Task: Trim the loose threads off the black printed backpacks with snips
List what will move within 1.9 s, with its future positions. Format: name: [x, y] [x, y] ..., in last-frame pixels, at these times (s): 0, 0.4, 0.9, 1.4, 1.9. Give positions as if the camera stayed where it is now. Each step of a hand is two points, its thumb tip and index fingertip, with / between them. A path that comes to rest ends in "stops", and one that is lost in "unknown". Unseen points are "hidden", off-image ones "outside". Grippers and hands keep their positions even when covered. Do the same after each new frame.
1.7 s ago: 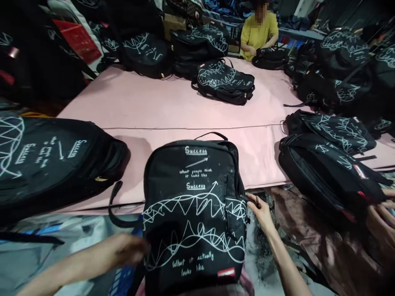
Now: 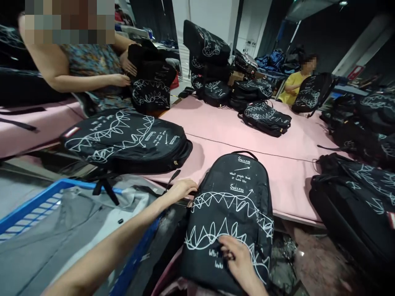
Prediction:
black backpack with white scribble print: [230, 220] [224, 222] [211, 200] [237, 200] [214, 236]
small black thread snips: [228, 255] [225, 260] [274, 222] [253, 212] [236, 243]
right hand: [233, 251]/[223, 242] [220, 252]/[213, 250] [259, 210]/[248, 203] [242, 218]/[246, 212] [232, 244]/[236, 253]

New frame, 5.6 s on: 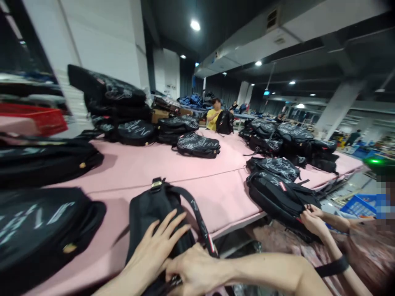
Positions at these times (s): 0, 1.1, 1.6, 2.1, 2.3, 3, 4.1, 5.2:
black backpack with white scribble print: [162, 243] [170, 274] [162, 258] [168, 205] [165, 205] [164, 205] [169, 229] [183, 213]
small black thread snips: hidden outside [189, 279] [231, 229] [227, 179] [191, 185] [215, 181] [237, 170]
left hand: [168, 246]/[189, 228] outside [155, 206]/[155, 202] [143, 197]/[146, 188] [136, 197]/[139, 190] [112, 157]/[112, 175] [138, 168]/[143, 188] [99, 163]/[104, 177]

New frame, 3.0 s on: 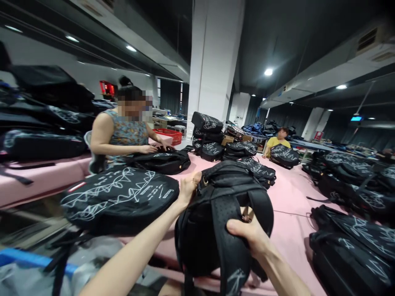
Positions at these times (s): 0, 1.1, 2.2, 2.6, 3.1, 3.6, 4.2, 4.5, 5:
black backpack with white scribble print: [221, 224] [222, 249] [233, 240] [234, 231] [230, 234] [230, 242] [216, 253] [224, 254] [228, 243]
small black thread snips: [246, 215] [270, 222] [298, 220] [293, 220] [276, 186] [243, 190] [236, 180] [242, 180] [316, 214]
left hand: [201, 172]/[197, 184] [214, 185]/[211, 201] [198, 176]/[196, 185] [265, 245]/[261, 218] [235, 241]/[241, 212] [228, 260]/[236, 228] [219, 295]/[240, 256] [230, 278]/[231, 262] [242, 217]/[237, 209]
right hand: [227, 224]/[224, 220] [267, 216]/[263, 217] [283, 210]/[286, 220] [280, 207]/[282, 216] [261, 185]/[259, 195] [232, 190]/[234, 194] [227, 181]/[238, 188] [235, 184]/[242, 192] [284, 208]/[281, 218]

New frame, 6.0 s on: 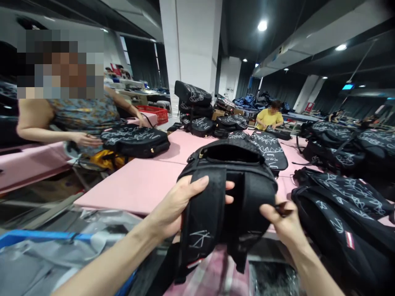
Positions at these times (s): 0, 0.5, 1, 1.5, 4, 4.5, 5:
black backpack with white scribble print: [225, 201] [203, 232] [203, 228] [203, 220] [201, 224] [203, 223] [203, 226]
small black thread snips: [281, 211] [231, 209] [230, 209] [250, 179] [254, 196] [271, 221] [264, 232]
left hand: [215, 176]/[227, 180] [203, 194]/[207, 201] [201, 197]/[206, 204] [202, 167]/[199, 159] [172, 208]/[167, 212] [149, 194]/[161, 201] [150, 209]/[150, 210]
right hand: [262, 202]/[262, 202] [223, 205]/[231, 211] [223, 210]/[230, 217] [244, 177]/[246, 175] [247, 197]/[246, 198] [264, 216]/[256, 220] [256, 232]/[258, 230]

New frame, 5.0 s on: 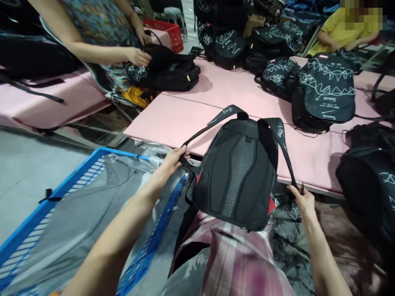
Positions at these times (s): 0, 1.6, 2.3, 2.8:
black backpack with white scribble print: [238, 173] [274, 189] [269, 182] [258, 177]
small black thread snips: [302, 190] [236, 239] [323, 247] [311, 234]
left hand: [188, 150]/[188, 150] [242, 187]/[234, 197] [249, 191]/[247, 185] [233, 188]/[236, 187]
right hand: [292, 189]/[294, 186] [238, 234]/[234, 237] [314, 235]/[310, 232] [303, 225]/[299, 220]

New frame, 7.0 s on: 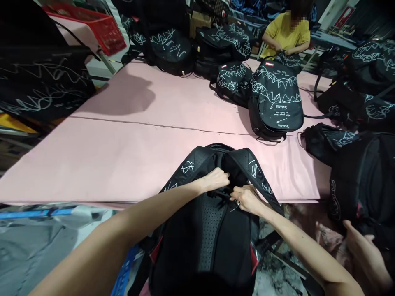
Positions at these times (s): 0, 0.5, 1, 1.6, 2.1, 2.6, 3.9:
black backpack with white scribble print: [207, 226] [207, 226] [205, 225] [199, 242] [192, 273] [183, 288] [185, 275]
small black thread snips: [236, 202] [232, 176] [222, 179] [237, 195] [254, 245] [243, 245] [234, 212]
left hand: [224, 183]/[222, 185] [215, 182]/[218, 182] [214, 182]/[216, 178] [197, 219]/[203, 223] outside [193, 295]/[203, 289] [197, 230]/[207, 221]
right hand: [234, 198]/[234, 202] [237, 178]/[234, 173] [223, 180]/[224, 182] [231, 204]/[229, 194] [239, 255]/[235, 246] [226, 260]/[223, 249] [223, 220]/[224, 208]

